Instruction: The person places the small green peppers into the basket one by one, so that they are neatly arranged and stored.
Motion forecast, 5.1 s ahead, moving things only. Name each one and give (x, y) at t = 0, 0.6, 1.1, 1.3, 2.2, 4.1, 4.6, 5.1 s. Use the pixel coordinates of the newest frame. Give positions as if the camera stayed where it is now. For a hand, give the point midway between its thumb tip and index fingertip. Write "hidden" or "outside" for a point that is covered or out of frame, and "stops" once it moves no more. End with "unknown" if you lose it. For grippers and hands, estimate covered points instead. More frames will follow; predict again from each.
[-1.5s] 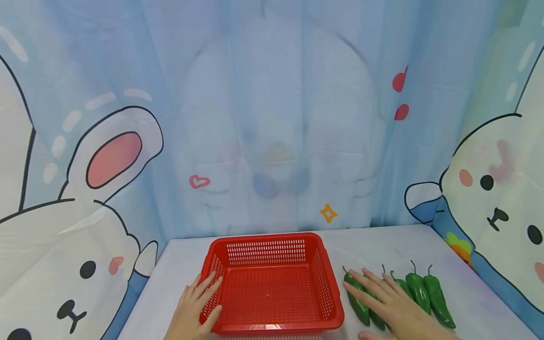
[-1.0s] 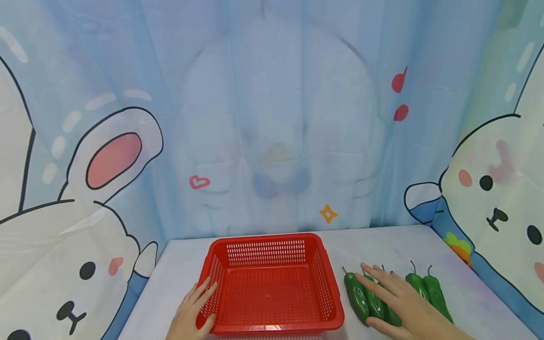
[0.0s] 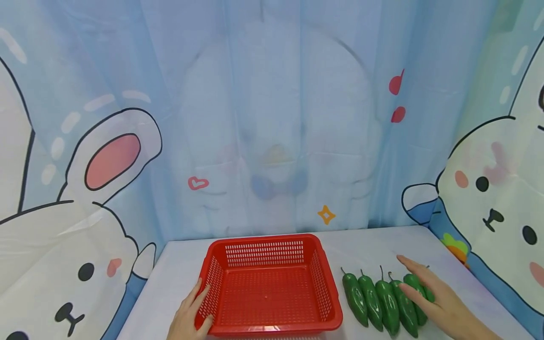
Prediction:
small green pepper: (433, 298) (433, 298) (433, 298) (433, 298) (440, 298) (429, 292) (429, 291) (430, 286)
right hand: (406, 265) (435, 262) (448, 280) (446, 282) (445, 286) (443, 284) (443, 284) (447, 279)

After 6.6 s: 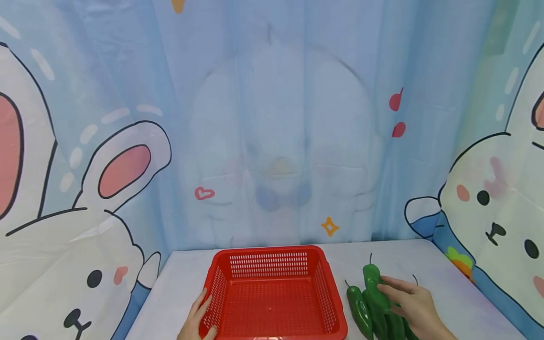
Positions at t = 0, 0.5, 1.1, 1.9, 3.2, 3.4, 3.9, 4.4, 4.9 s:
small green pepper: (375, 287) (357, 285) (336, 287) (303, 287) (254, 298) (248, 298) (238, 301) (232, 308) (228, 312)
right hand: (389, 277) (374, 274) (353, 275) (322, 274) (272, 287) (267, 287) (256, 292) (252, 298) (247, 301)

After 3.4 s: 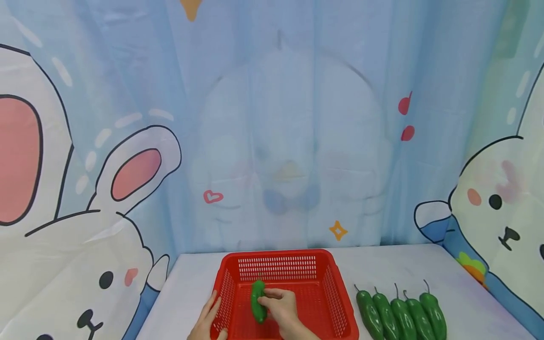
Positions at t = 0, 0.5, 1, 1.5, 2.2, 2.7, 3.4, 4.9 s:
small green pepper: (258, 301) (248, 304) (241, 311) (238, 316) stops
right hand: (276, 290) (265, 295) (260, 301) (256, 305) (258, 307) (257, 305) (258, 292) (313, 273)

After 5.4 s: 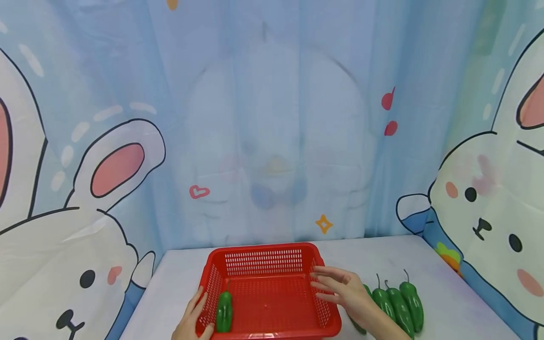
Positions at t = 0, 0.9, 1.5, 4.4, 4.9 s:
right hand: (330, 266) (364, 269) (388, 278) unknown

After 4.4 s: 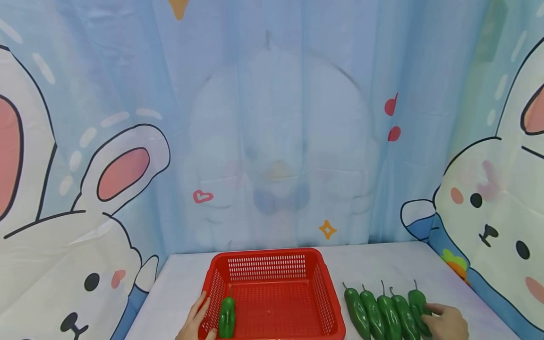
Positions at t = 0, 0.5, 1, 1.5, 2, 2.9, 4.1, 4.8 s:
small green pepper: hidden hidden (421, 314) (419, 310) (413, 305) (388, 289) (342, 273) (313, 276)

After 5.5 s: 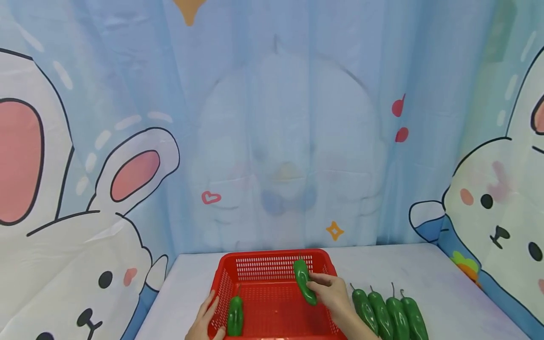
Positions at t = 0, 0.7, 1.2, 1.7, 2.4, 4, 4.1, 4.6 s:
small green pepper: (303, 281) (278, 292) (262, 297) (251, 302) (247, 305) hidden (248, 311) (248, 311)
right hand: (322, 276) (298, 284) (281, 291) (271, 295) (269, 298) unknown

